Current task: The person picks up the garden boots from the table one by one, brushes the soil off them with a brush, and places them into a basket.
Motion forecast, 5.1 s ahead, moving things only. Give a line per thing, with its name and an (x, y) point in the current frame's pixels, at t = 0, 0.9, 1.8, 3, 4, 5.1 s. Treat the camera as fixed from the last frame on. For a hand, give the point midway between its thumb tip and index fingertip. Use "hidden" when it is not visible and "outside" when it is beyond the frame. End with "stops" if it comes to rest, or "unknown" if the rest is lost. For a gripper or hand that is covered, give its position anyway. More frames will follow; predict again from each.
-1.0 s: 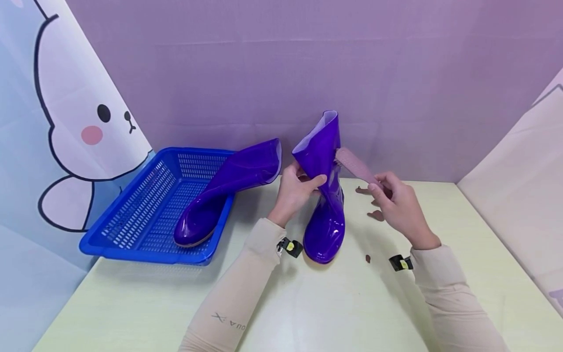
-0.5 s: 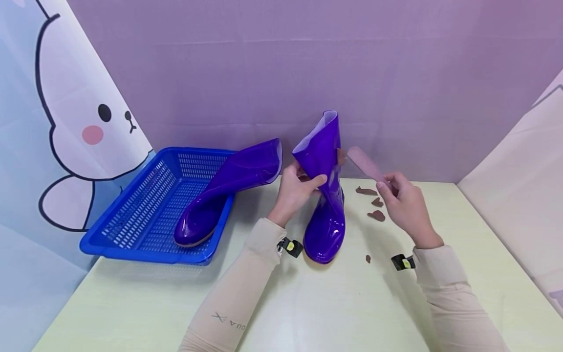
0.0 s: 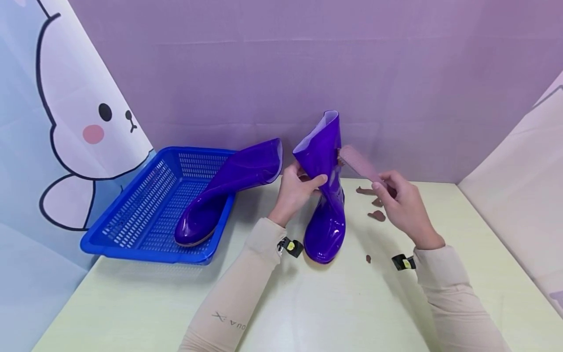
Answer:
pink brush: (362, 167) (367, 165) (367, 169) (374, 168) (378, 167) (381, 167)
brown soil clump: (340, 156) (341, 157) (343, 156) (369, 200) stops
left hand: (320, 169) (319, 169) (319, 170) (319, 169) (333, 182) (330, 194)
right hand: (373, 184) (376, 182) (376, 184) (383, 183) (387, 181) (390, 183)

